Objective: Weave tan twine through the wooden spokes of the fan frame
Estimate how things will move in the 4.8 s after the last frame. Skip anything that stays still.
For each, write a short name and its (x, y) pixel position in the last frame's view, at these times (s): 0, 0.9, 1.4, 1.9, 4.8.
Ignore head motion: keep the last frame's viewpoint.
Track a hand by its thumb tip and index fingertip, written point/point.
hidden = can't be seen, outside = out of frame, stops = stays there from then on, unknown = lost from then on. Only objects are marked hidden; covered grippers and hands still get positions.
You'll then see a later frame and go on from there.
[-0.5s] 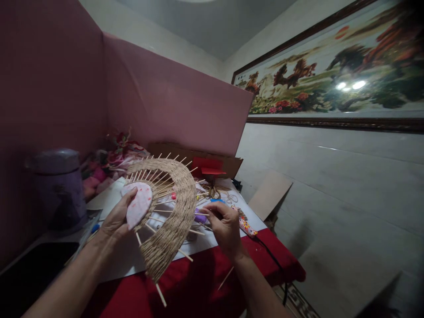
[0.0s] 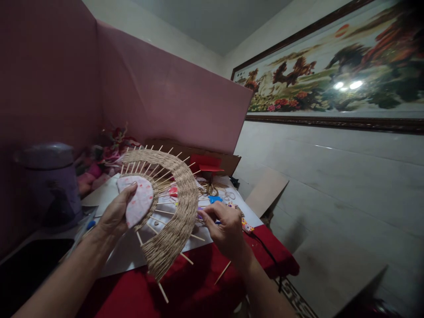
twine-woven fan frame with wooden spokes: (164, 203) (166, 205) (166, 208) (166, 209) (168, 223)
right hand: (202, 212)/(204, 218) (207, 203)/(209, 206) (204, 206)/(204, 207) (206, 205)/(207, 207) (216, 195)/(218, 198)

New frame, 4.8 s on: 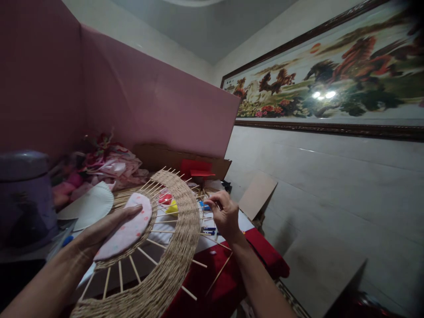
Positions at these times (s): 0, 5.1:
twine-woven fan frame with wooden spokes: (156, 233) (164, 217)
left hand: (142, 209)/(145, 219) (134, 203)/(141, 193)

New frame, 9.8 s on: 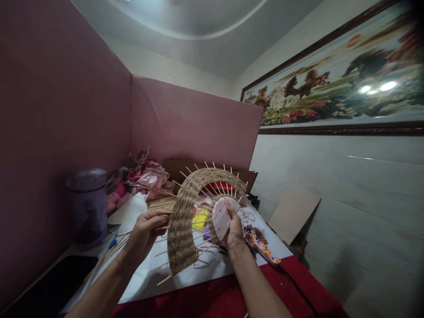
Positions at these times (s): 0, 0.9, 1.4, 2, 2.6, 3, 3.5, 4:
left hand: (170, 218)/(175, 209) (171, 217)/(174, 215) (173, 218)/(176, 214) (164, 213)/(174, 213) (171, 216)/(177, 226) (180, 219)/(180, 226) (181, 220)/(183, 219) (177, 223)/(179, 223)

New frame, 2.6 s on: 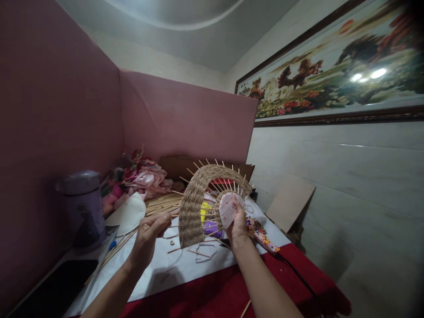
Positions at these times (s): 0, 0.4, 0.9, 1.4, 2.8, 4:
left hand: (169, 215)/(176, 224) (179, 217)/(179, 224) (180, 218)/(182, 217) (177, 220)/(178, 221) (180, 224)/(182, 229) (180, 221)/(179, 229)

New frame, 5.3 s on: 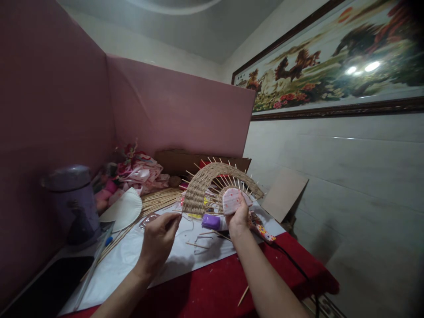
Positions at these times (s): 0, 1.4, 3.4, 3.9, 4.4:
twine-woven fan frame with wooden spokes: (219, 187) (213, 193) (207, 201) stops
left hand: (181, 218)/(183, 218) (174, 214)/(167, 220) (172, 215)/(165, 219) (172, 214)/(166, 218) (171, 210)/(167, 216)
right hand: (240, 192)/(236, 191) (231, 193)/(231, 191) (223, 193)/(224, 194) (222, 194)/(222, 194) (221, 196)/(220, 195)

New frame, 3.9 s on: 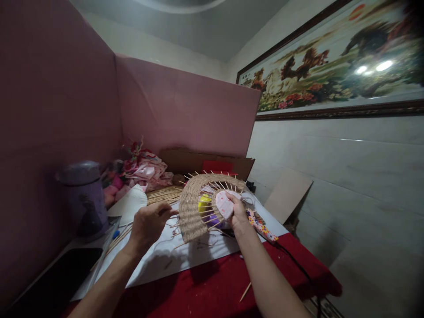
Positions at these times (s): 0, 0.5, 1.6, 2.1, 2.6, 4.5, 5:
twine-woven fan frame with wooden spokes: (209, 202) (209, 202) (219, 207) (230, 189) (223, 192) hidden hidden
left hand: (176, 211)/(171, 214) (176, 206)/(172, 212) (196, 220)/(198, 219) (207, 191)/(207, 190) (201, 194)/(202, 194) (175, 204)/(172, 205) (178, 206)/(171, 209)
right hand: (225, 193)/(225, 193) (224, 195)/(223, 194) (227, 194)/(223, 193) (240, 188)/(236, 186) (237, 189)/(234, 189) unknown

